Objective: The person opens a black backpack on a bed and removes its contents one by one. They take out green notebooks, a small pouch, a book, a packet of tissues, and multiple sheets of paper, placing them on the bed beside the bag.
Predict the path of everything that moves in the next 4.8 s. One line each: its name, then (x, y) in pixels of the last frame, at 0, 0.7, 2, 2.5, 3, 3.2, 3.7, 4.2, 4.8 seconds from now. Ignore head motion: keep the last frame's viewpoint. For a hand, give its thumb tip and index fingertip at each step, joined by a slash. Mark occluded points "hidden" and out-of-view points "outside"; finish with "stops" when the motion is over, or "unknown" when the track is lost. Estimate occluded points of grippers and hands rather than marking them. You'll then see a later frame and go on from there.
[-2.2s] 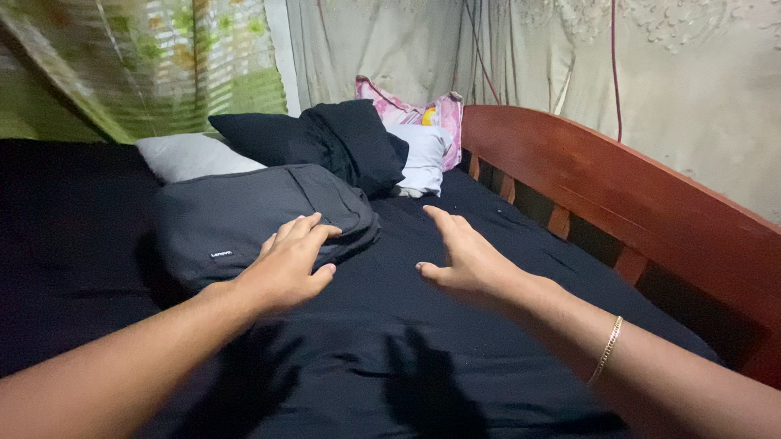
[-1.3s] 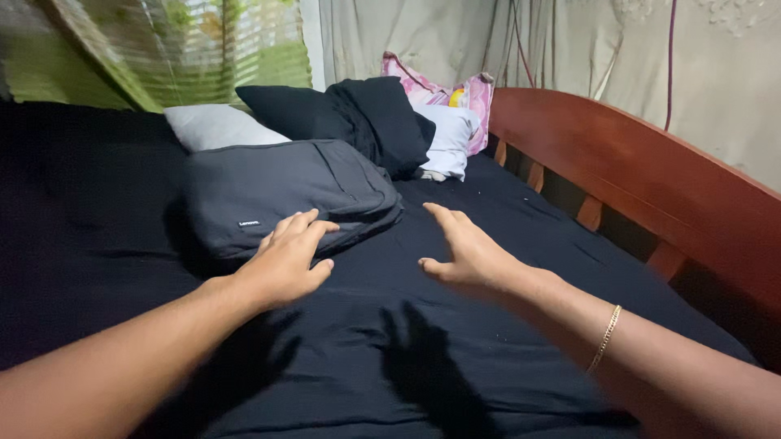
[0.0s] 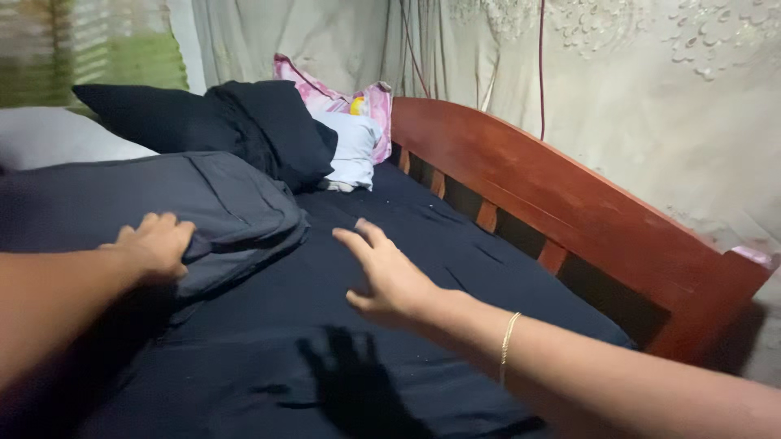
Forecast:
black backpack: (165, 213) (160, 231) (205, 268) (262, 328) (201, 263) (216, 234) (279, 255) (312, 211) (308, 214)
left hand: (181, 276)/(190, 230) (212, 254)/(210, 243) (181, 365)/(138, 284) (137, 388)/(98, 385) (184, 342)/(177, 357) (229, 366)/(230, 391) (226, 184)/(204, 173) (197, 103)/(193, 126) (239, 175)/(226, 187)
right hand: (349, 293)/(333, 227) (335, 394)/(324, 357) (345, 210)/(345, 220) (430, 304)/(440, 337) (342, 116)/(336, 115) (300, 38)/(298, 21) (391, 121)/(401, 105) (424, 104)/(433, 135) (378, 211)/(391, 200)

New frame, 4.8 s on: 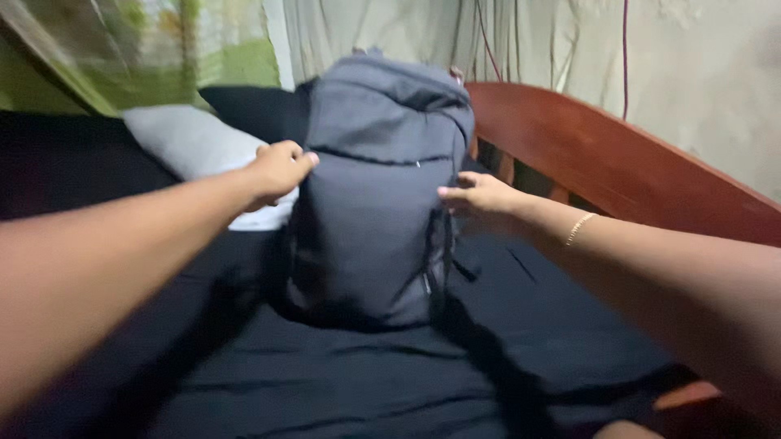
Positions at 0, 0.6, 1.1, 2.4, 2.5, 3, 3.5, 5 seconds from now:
black backpack: (378, 195) (384, 199) (401, 217) (385, 237) (385, 233) (394, 242) (390, 246) (396, 258)
left hand: (319, 162)/(307, 174) (311, 183)/(298, 198) (319, 207)/(312, 225) (310, 68)/(317, 97) (325, 39)/(333, 71) (347, 57)/(354, 86) (330, 76)/(345, 99) (292, 303)/(297, 303)
right hand: (441, 193)/(452, 185) (442, 200)/(452, 198) (483, 209)/(493, 210) (457, 215)/(462, 218) (454, 208)/(462, 209) (363, 86)/(352, 63) (357, 92)/(345, 85) (469, 255)/(474, 264)

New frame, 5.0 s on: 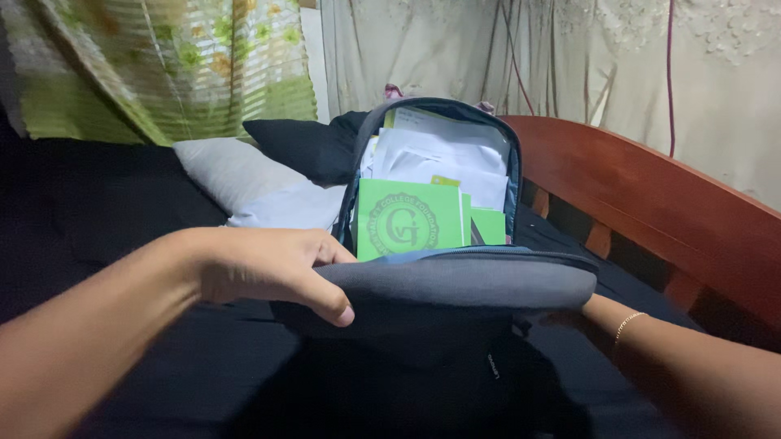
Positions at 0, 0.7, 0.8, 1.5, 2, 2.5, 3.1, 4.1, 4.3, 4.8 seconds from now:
black backpack: (433, 280) (418, 281) (418, 282) (420, 283) (418, 301) (411, 287) (424, 319) (389, 321) (399, 318) (366, 295)
left hand: (343, 322)/(345, 322) (323, 330)/(321, 328) (323, 331)/(319, 328) (320, 327)/(324, 328) (305, 410)/(303, 407) (337, 307)/(330, 333) (328, 112)/(322, 146) (270, 277)/(271, 259) (285, 242)/(287, 224) (241, 234)/(237, 224)
right hand: (504, 280)/(509, 290) (487, 285)/(491, 290) (488, 286)/(491, 290) (489, 288)/(491, 288) (508, 243)/(522, 223) (485, 270)/(501, 280) (405, 343)/(379, 356) (527, 311)/(560, 290) (527, 352)/(567, 344) (445, 259)/(456, 232)

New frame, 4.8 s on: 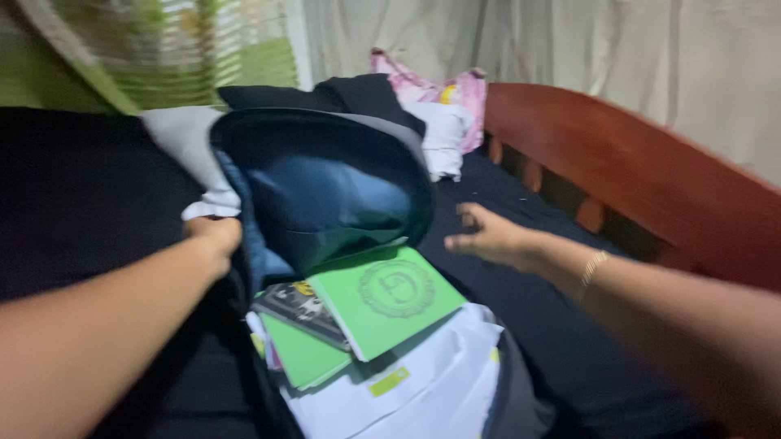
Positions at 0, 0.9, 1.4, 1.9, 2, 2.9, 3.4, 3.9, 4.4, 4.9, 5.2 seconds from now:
black backpack: (360, 280) (371, 287) (370, 280) (357, 285) (354, 287) (357, 320) stops
green notebook with seal: (384, 296) (384, 296) (384, 296) (384, 296) (384, 296) (410, 335) (363, 241) (378, 298) (356, 272) (353, 303) (382, 299)
left hand: (225, 219)/(221, 208) (289, 223)/(290, 249) (263, 178)/(271, 194) (229, 206)/(216, 200) (239, 204)/(221, 185) (400, 239)/(402, 197) (312, 198)/(323, 228) (323, 249)/(355, 261) (284, 200)/(317, 216) (281, 213)/(318, 244) (312, 244)/(329, 276)
right hand: (442, 243)/(454, 213) (443, 204)/(467, 222) (435, 186)/(443, 194) (449, 233)/(453, 222) (441, 252)/(456, 252) (451, 243)/(436, 234) (449, 208)/(439, 224) (432, 230)/(425, 226) (408, 231)/(382, 241) (411, 270)/(391, 260) (453, 256)/(450, 251)

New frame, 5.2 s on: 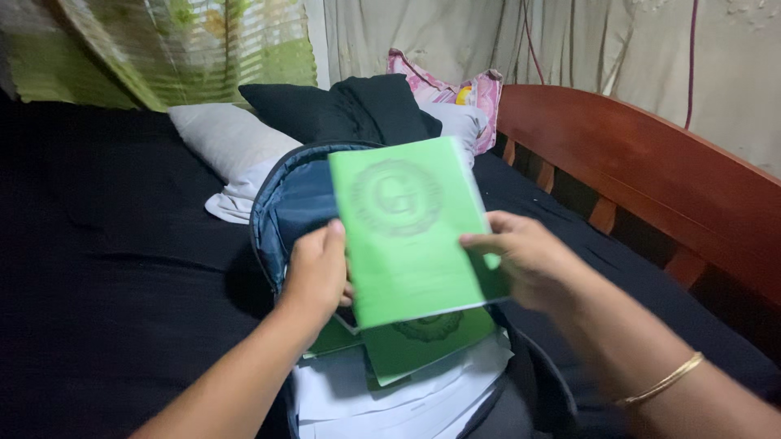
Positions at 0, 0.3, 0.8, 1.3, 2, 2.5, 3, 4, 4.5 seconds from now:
green notebook with seal: (412, 232) (522, 209) (565, 271) (562, 301) stops
green notebook with seal: (425, 341) (425, 341) (410, 307) (403, 283) (443, 266) (458, 178) (548, 246) (529, 292) (529, 292)
black spiral notebook with yellow scorpion: (319, 272) (319, 272) (319, 272) (319, 272) (319, 272) (319, 272) (374, 275) (379, 278) (489, 248)
left hand: (330, 222)/(345, 253) (334, 276)/(343, 292) (359, 319)/(351, 342) (382, 308)/(380, 312) (398, 278)/(358, 221) (401, 173)/(399, 179) (375, 332)/(357, 273) (397, 316)/(393, 314) (379, 303)/(372, 276)
right hand: (463, 236)/(460, 233) (557, 225)/(552, 226) (597, 282)/(598, 284) (456, 273)/(478, 281) (486, 222)/(474, 219) (536, 193)/(505, 198) (583, 257)/(580, 254) (419, 272)/(416, 289) (528, 251)/(519, 246)

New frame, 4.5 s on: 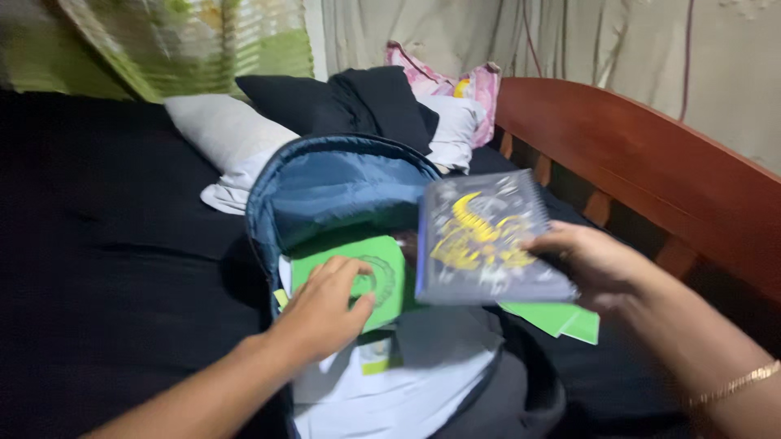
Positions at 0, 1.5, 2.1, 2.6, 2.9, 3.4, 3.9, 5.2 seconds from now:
black spiral notebook with yellow scorpion: (486, 240) (556, 266) (579, 316) stops
green notebook with seal: (351, 287) (351, 287) (351, 287) (351, 287) (341, 292) (357, 256) (513, 219) (573, 316)
green notebook with seal: hidden hidden hidden hidden hidden (375, 295) (347, 288) (412, 218)
left hand: (377, 297)/(371, 270) (367, 324)/(362, 287) (289, 326)/(280, 341) (264, 301)/(268, 311) (349, 348)/(337, 289) (342, 232)/(340, 233) (366, 290)/(361, 265) (385, 172)/(406, 197)
right hand: (526, 245)/(517, 241) (579, 264)/(573, 271) (493, 296)/(503, 302) (447, 327)/(455, 300) (444, 309)/(470, 283) (399, 280)/(412, 245) (546, 242)/(546, 239) (426, 271)/(426, 205)

